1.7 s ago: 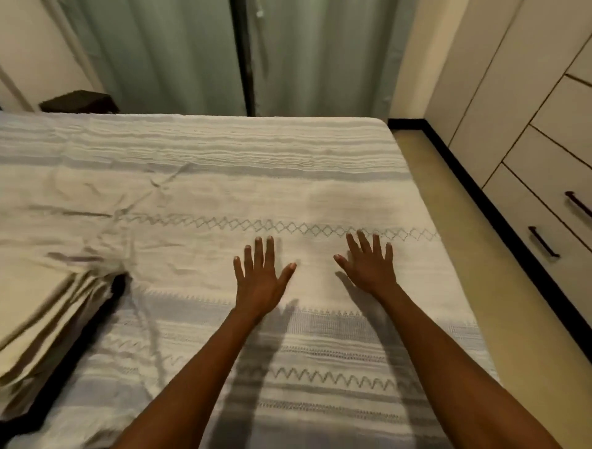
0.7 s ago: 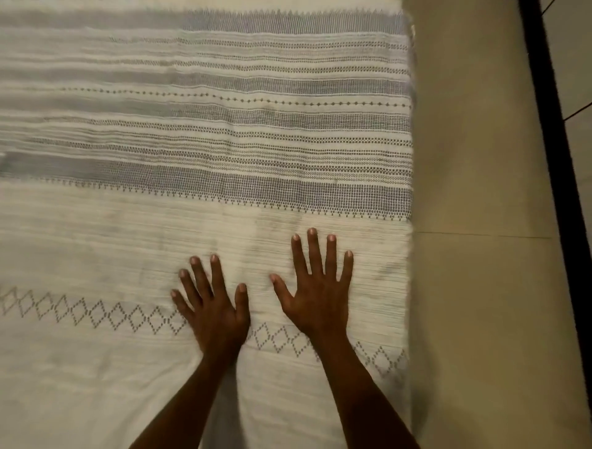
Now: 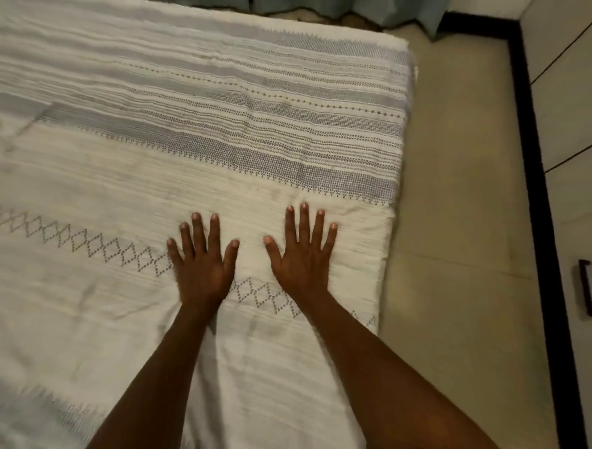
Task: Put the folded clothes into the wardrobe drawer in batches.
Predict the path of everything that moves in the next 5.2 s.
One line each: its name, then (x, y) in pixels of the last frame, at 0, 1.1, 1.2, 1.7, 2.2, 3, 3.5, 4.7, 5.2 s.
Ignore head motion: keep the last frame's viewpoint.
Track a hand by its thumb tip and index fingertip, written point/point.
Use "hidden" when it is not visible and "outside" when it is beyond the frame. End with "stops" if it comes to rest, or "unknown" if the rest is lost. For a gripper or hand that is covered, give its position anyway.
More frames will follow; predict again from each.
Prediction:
left hand: (234, 247)/(212, 220) outside outside outside outside outside outside unknown
right hand: (271, 239)/(295, 211) outside outside outside outside outside outside outside unknown

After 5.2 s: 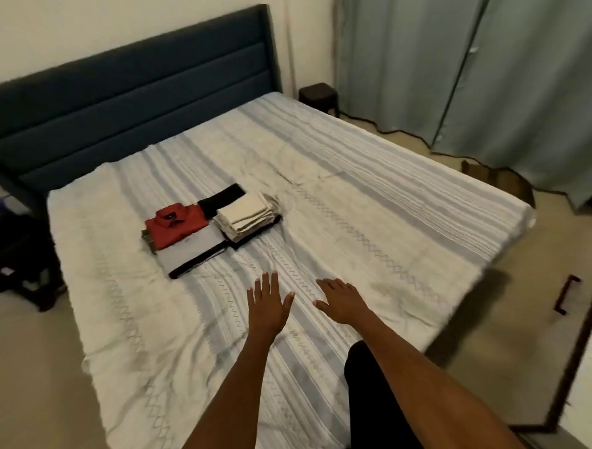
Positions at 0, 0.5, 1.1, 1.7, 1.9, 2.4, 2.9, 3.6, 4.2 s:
stack of folded beige trousers: (248, 217) (248, 217) (248, 215) (249, 215) (252, 216) (273, 244) (276, 241) (298, 240) (536, 325)
left hand: (293, 290)/(273, 273) (239, 233)/(220, 229) (236, 211)/(227, 233) (234, 212)/(236, 222) (237, 214)/(238, 225) (255, 239)/(255, 247) (259, 237)/(260, 244) (274, 233)/(273, 233) (508, 296)/(511, 292)
right hand: (314, 301)/(319, 279) (267, 231)/(272, 216) (254, 201)/(271, 200) (255, 203)/(259, 210) (259, 205)/(261, 211) (281, 227)/(287, 232) (282, 224)/(285, 234) (323, 226)/(321, 228) outside/(589, 341)

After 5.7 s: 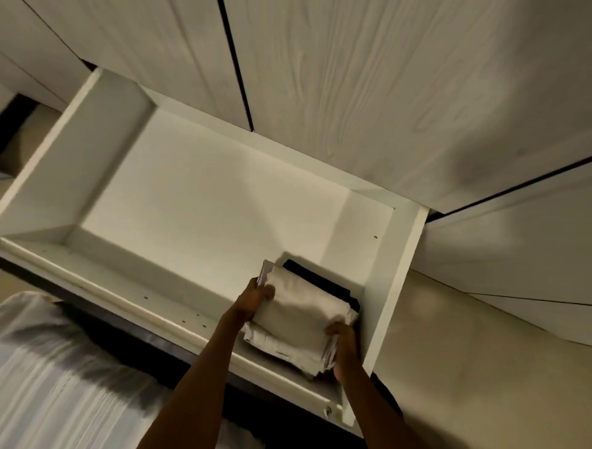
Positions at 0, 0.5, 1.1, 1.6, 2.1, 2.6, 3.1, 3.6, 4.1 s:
left hand: (277, 292)/(270, 284) (282, 328)/(285, 294) (249, 367)/(217, 352) outside outside outside outside outside outside
right hand: (323, 333)/(326, 329) (290, 349)/(304, 310) (288, 371)/(291, 332) outside outside outside outside outside outside

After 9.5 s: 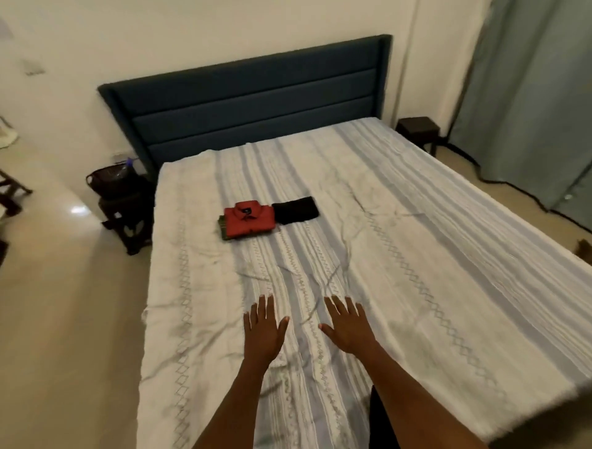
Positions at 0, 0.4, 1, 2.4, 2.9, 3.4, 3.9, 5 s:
folded red shirt and green plaid shirt stack: (248, 219) (248, 219) (248, 219) (245, 219) (263, 256) (285, 272) (439, 349) outside
left hand: (286, 314)/(269, 297) (255, 263)/(240, 253) (241, 237)/(234, 221) (240, 237)/(235, 228) (258, 276)/(254, 268) (271, 294)/(273, 279) (401, 366)/(412, 345) outside
right hand: (319, 321)/(328, 305) (282, 271)/(287, 255) (262, 233)/(259, 216) (259, 230)/(256, 223) (279, 276)/(275, 259) (300, 287)/(305, 270) (464, 387)/(472, 363) outside

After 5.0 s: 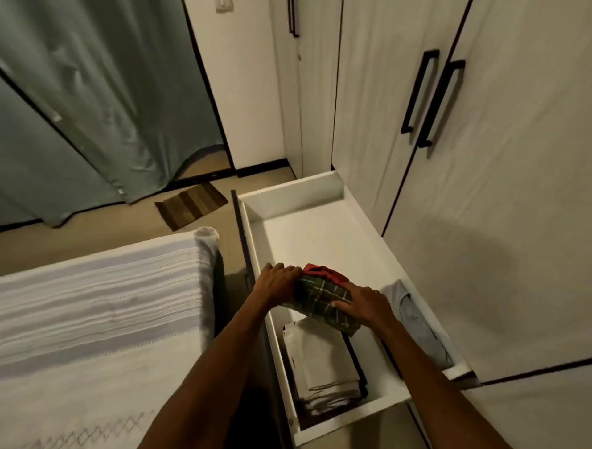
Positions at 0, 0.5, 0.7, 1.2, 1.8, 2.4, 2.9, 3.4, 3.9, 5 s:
folded red shirt and green plaid shirt stack: (322, 294) (331, 264) (350, 249) (362, 263) (357, 262) (357, 262) (357, 262) hidden hidden hidden
left hand: (299, 289)/(300, 273) (313, 250)/(317, 245) (325, 245)/(331, 237) (334, 268)/(341, 255) (323, 268)/(318, 267) (236, 352)/(221, 341) outside outside outside outside
right hand: (332, 301)/(341, 285) (336, 271)/(346, 264) (350, 262)/(359, 254) (342, 283)/(354, 279) (333, 287)/(346, 289) (271, 356)/(281, 340) outside outside outside outside

